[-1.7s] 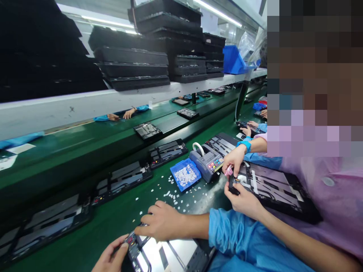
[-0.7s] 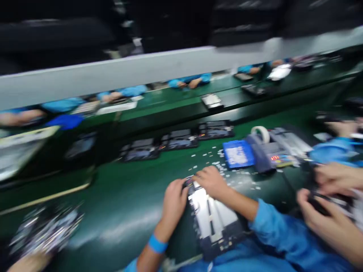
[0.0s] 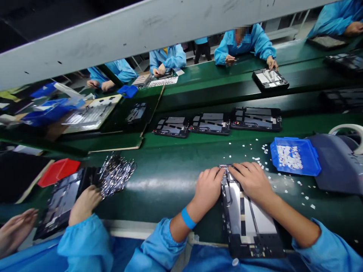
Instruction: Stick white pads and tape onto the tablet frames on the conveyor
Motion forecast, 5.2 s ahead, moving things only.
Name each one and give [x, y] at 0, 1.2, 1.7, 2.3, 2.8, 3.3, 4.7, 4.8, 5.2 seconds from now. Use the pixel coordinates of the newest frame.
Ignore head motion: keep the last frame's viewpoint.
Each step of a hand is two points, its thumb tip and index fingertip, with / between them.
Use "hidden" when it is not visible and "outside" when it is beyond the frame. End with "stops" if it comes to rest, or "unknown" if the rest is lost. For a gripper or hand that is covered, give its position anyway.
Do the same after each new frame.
black tablet frame with silver panel: [250, 214] [249, 214] [250, 214] [245, 215] [241, 203] [242, 203] [249, 214] stops
left hand: [220, 178]/[224, 170] [220, 178]/[224, 170] [221, 179]/[224, 169] [218, 179]/[224, 170] [216, 172]/[222, 164] [216, 172]/[222, 164] [220, 184]/[221, 187] [223, 185]/[223, 185] [224, 185]/[225, 183]
right hand: [237, 176]/[230, 169] [237, 175]/[229, 168] [237, 175]/[229, 169] [236, 173]/[230, 169] outside outside [242, 173]/[233, 169] [241, 173]/[230, 169] [240, 173]/[230, 169]

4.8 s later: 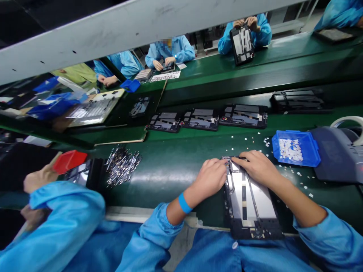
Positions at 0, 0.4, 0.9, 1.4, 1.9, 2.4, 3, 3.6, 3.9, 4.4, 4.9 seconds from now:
left hand: [225, 174]/[225, 175] [226, 175]/[227, 173] [226, 175]/[228, 174] [228, 163]/[229, 166] [229, 159]/[229, 163] [228, 159]/[228, 162] [225, 160]/[226, 159] [225, 170]/[230, 162] [225, 169]/[230, 162] [225, 172]/[231, 163] [220, 174]/[221, 160]
right hand: [242, 164]/[232, 160] [242, 163]/[232, 160] [241, 164]/[232, 160] [241, 162]/[232, 160] [240, 162]/[232, 160] [240, 163]/[232, 160] [240, 162]/[231, 160] [241, 162]/[232, 160] [241, 162]/[232, 160] [240, 163]/[233, 160] [274, 173]/[267, 163]

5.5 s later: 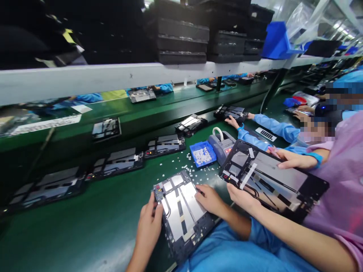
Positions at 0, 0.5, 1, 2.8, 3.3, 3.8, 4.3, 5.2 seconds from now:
black tablet frame with silver panel: [183, 213] [184, 213] [184, 214] [187, 228] [182, 210] [177, 196] [178, 221] [178, 216]
right hand: [197, 194]/[191, 192] [198, 194]/[191, 191] [198, 195]/[192, 190] [146, 243]/[163, 217] unknown

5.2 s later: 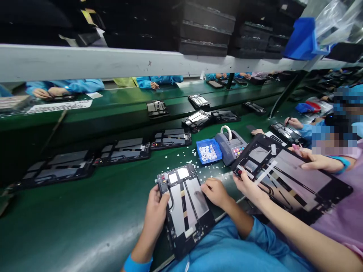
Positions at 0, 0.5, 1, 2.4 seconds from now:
left hand: [171, 190]/[165, 183] [171, 189]/[165, 183] [171, 189]/[165, 184] [169, 201]/[167, 190]
right hand: [203, 184]/[210, 192] [200, 188]/[207, 197] [198, 189]/[204, 198] [198, 187]/[201, 191]

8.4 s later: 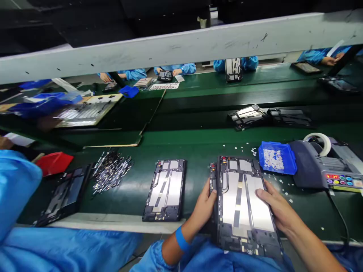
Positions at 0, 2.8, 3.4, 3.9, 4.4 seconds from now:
black tablet frame with silver panel: [245, 206] [234, 202] hidden hidden hidden
black tablet frame with silver panel: [248, 116] [230, 126] [235, 200] [238, 206] [236, 200]
left hand: [218, 188]/[219, 178] [205, 201]/[207, 181] [210, 203]/[208, 180] [213, 213]/[208, 186] [205, 195]/[210, 183]
right hand: [256, 189]/[252, 177] [248, 127]/[243, 124] [261, 220]/[250, 195] [260, 212]/[255, 194] unknown

